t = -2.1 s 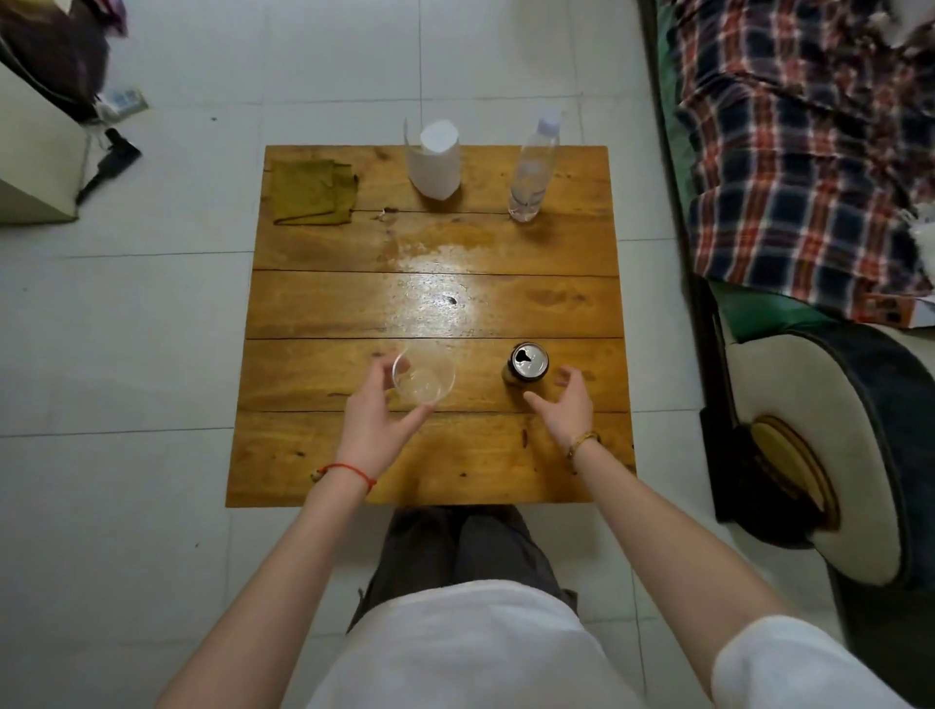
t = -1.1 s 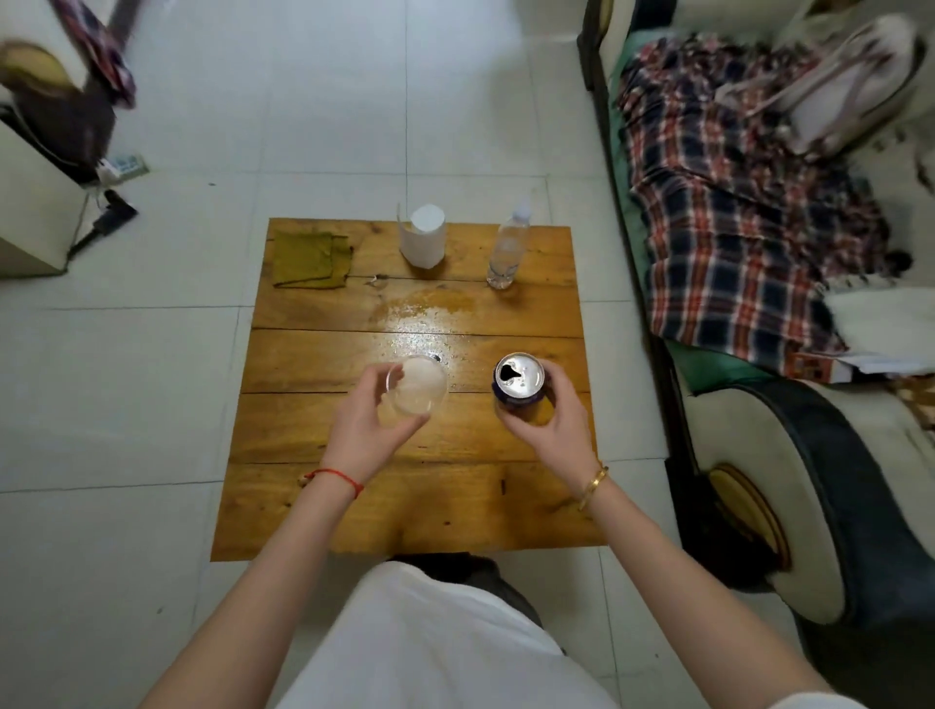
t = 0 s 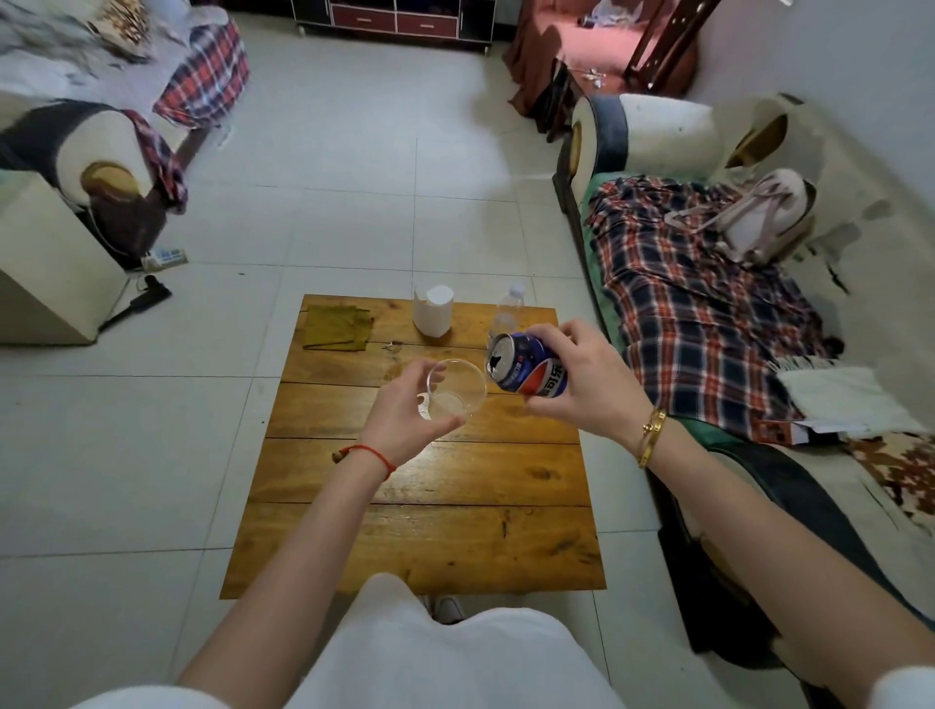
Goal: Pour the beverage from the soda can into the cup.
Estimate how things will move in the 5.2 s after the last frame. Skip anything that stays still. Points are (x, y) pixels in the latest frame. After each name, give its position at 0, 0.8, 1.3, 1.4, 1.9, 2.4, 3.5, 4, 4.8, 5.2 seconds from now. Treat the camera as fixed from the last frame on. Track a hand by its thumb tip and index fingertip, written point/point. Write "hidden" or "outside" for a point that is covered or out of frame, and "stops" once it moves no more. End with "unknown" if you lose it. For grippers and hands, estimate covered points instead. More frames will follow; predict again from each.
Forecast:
blue Pepsi can: (527, 365) (524, 366) (512, 362) (509, 360) (504, 350) (510, 345) (505, 337) (506, 332) (513, 328) (512, 326)
right hand: (523, 399)/(527, 333) (527, 398)/(524, 330) (515, 394)/(511, 324) (513, 393)/(510, 322) (507, 382)/(502, 313) (513, 377)/(507, 307) (513, 370)/(504, 303) (515, 365)/(505, 299) (520, 360)/(511, 290) (519, 359)/(510, 290)

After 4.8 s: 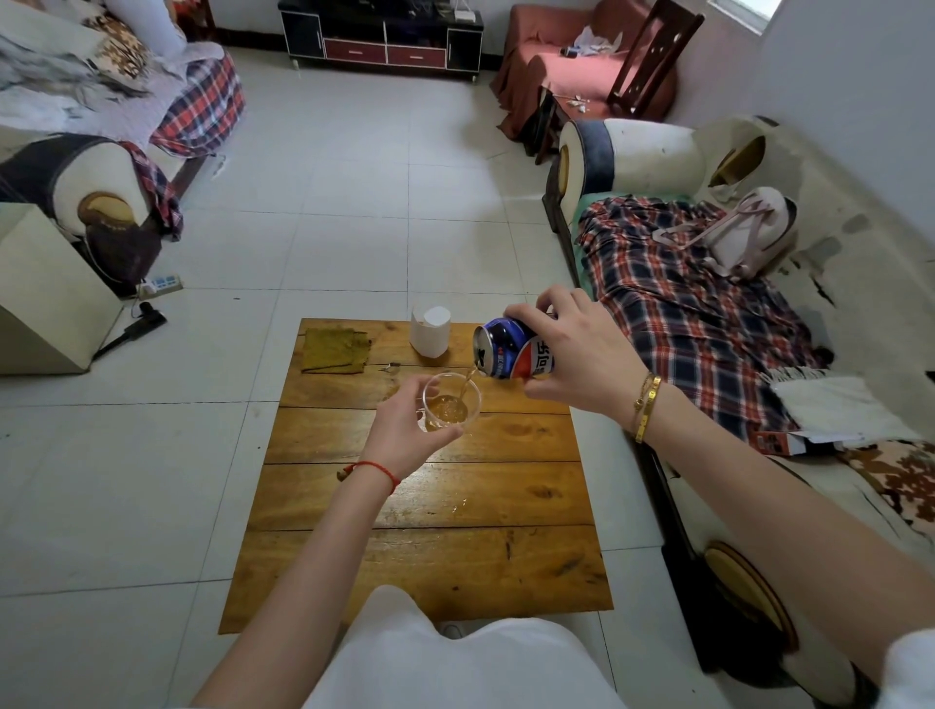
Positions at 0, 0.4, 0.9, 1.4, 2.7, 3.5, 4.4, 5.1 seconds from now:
clear plastic cup: (450, 403) (451, 402) (450, 402) (453, 400) (457, 409) (433, 381) (411, 483) (412, 489)
blue Pepsi can: (514, 349) (514, 348) (513, 344) (515, 342) (517, 336) (508, 356) (502, 471) (498, 483)
left hand: (464, 430)/(441, 380) (466, 428)/(441, 381) (465, 427)/(443, 378) (468, 428)/(445, 378) (471, 436)/(450, 384) (455, 404)/(425, 365) (426, 498)/(404, 471) (426, 507)/(403, 478)
right hand: (522, 380)/(511, 313) (521, 379)/(510, 312) (522, 376)/(510, 307) (527, 373)/(511, 304) (531, 366)/(513, 295) (491, 378)/(513, 331) (486, 489)/(506, 461) (482, 496)/(503, 471)

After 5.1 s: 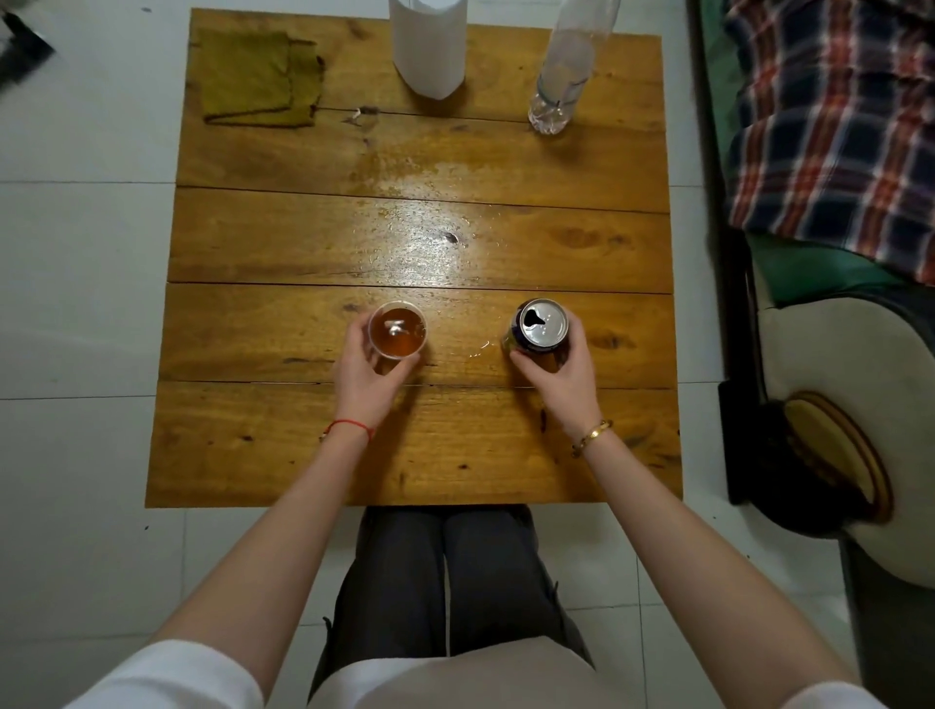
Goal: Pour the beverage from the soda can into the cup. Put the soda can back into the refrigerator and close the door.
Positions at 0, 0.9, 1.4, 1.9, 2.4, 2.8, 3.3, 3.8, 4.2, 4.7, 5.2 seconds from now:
blue Pepsi can: (538, 330) (536, 334) (551, 315) (546, 335) (73, 519) outside hidden hidden hidden hidden hidden
left hand: (419, 362)/(382, 315) (486, 355)/(494, 349) (495, 334)/(501, 330) (476, 353)/(490, 354) (51, 559)/(139, 533) outside unknown
right hand: (510, 353)/(548, 311) (529, 366)/(554, 315) (545, 352)/(575, 294) (585, 381)/(591, 272) (53, 621)/(63, 431) outside unknown

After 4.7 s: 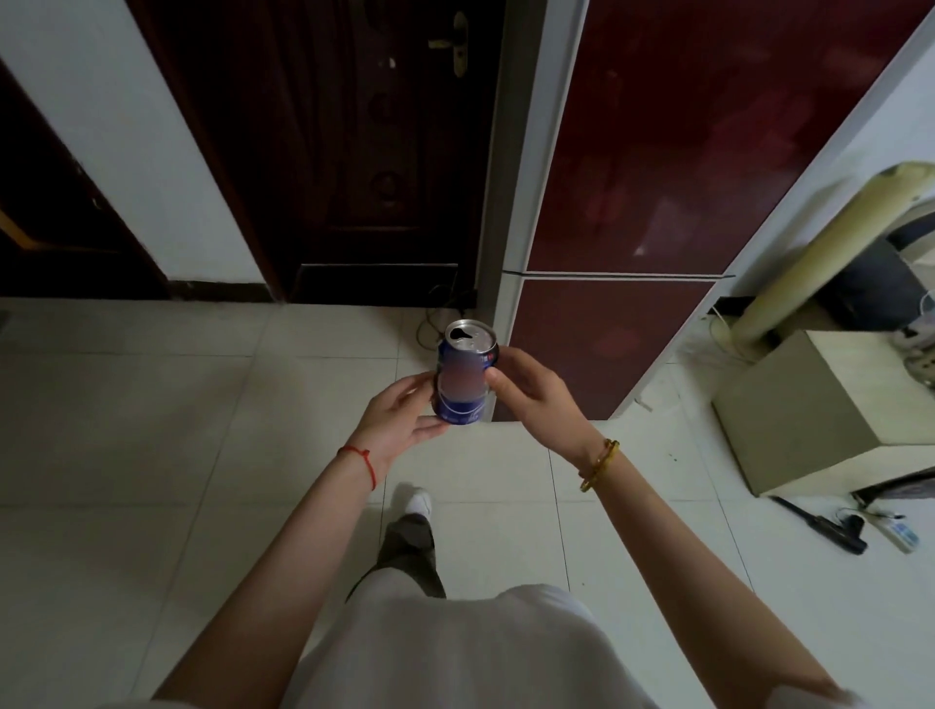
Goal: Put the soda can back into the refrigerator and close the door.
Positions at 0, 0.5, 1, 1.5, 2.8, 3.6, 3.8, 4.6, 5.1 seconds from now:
blue Pepsi can: (465, 371) (431, 201) (438, 148) (456, 115) (557, 117) (715, 141) (784, 138) outside outside
dark red upper refrigerator door: (687, 134) (687, 134) (687, 134) (735, 77) (811, 153) outside outside outside outside
left hand: (434, 383)/(440, 378) (431, 259)/(425, 224) (449, 209)/(435, 176) (466, 174)/(450, 141) (557, 206)/(566, 162) (694, 246)/(719, 204) (751, 250)/(778, 207) outside outside
right hand: (487, 370)/(481, 357) (455, 213)/(453, 214) (471, 167)/(470, 167) (526, 114)/(527, 100) (648, 214)/(670, 146) (897, 325)/outside outside outside outside

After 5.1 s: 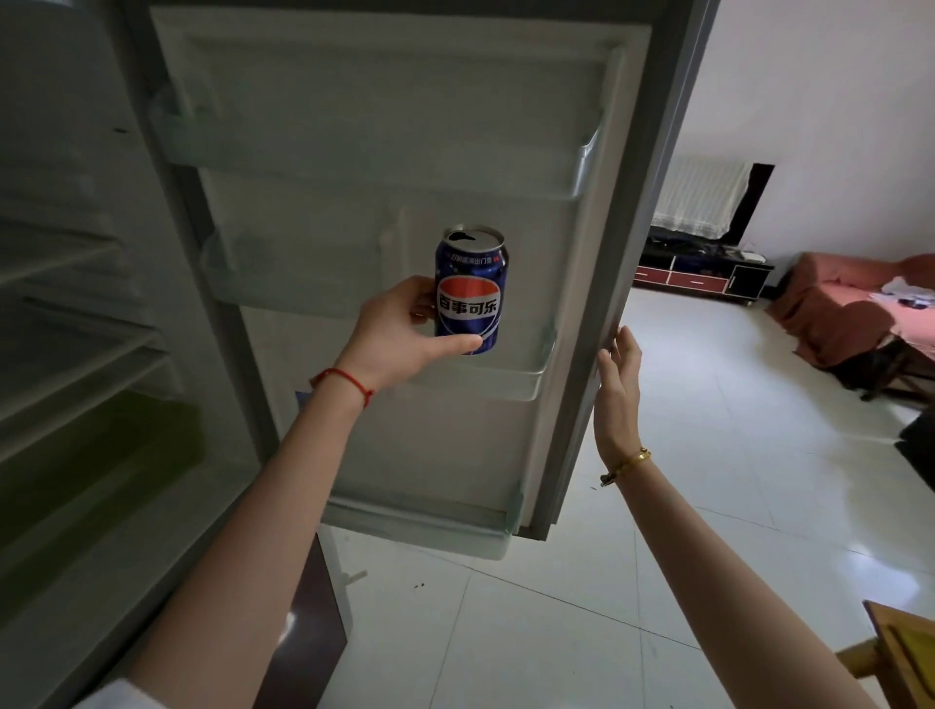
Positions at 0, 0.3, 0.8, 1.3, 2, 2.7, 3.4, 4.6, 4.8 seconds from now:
blue Pepsi can: (470, 289) (469, 304) (463, 313) (446, 334) (446, 334) (446, 334) hidden hidden hidden
dark red upper refrigerator door: (416, 270) (411, 263) (410, 264) (408, 263) (407, 287) (430, 460) outside outside outside
left hand: (480, 343)/(452, 294) (478, 355)/(464, 313) (478, 368)/(477, 327) (460, 350)/(426, 311) (475, 502)/(453, 434) (369, 668)/(308, 593) outside outside outside
right hand: (604, 350)/(622, 328) (603, 350)/(623, 330) (606, 355)/(622, 334) (608, 352)/(619, 335) (601, 410)/(623, 377) (530, 650)/(545, 545) outside outside outside

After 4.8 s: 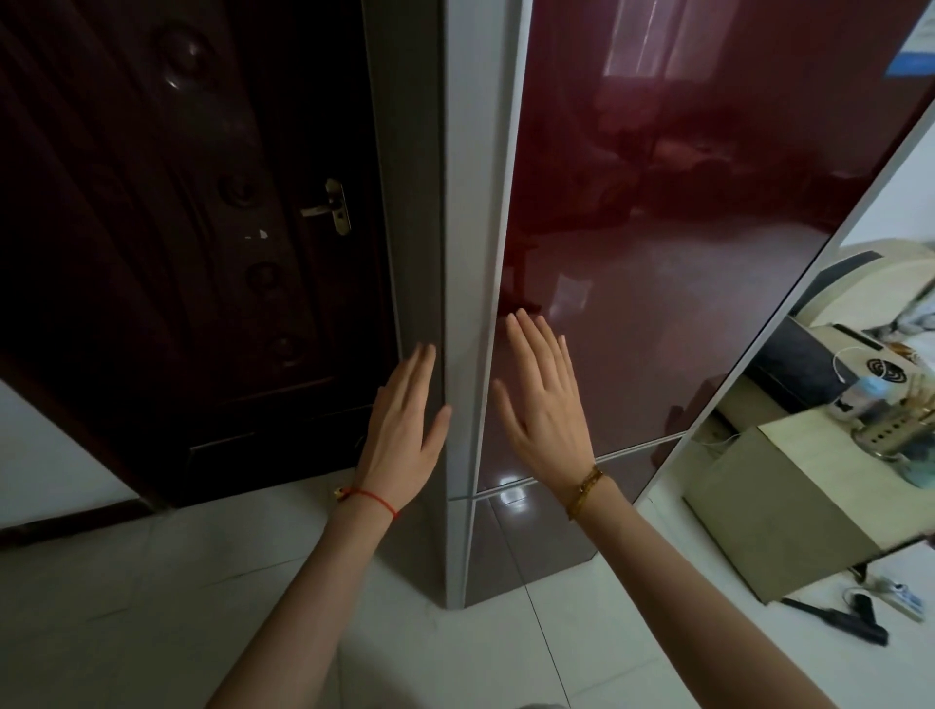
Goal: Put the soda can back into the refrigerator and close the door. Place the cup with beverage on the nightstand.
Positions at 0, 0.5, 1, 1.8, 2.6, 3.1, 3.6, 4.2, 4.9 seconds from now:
left hand: (448, 402)/(428, 345) (493, 462)/(487, 404) (506, 576)/(527, 519) outside unknown
right hand: (500, 376)/(517, 318) (594, 463)/(618, 406) (670, 677)/(725, 631) unknown

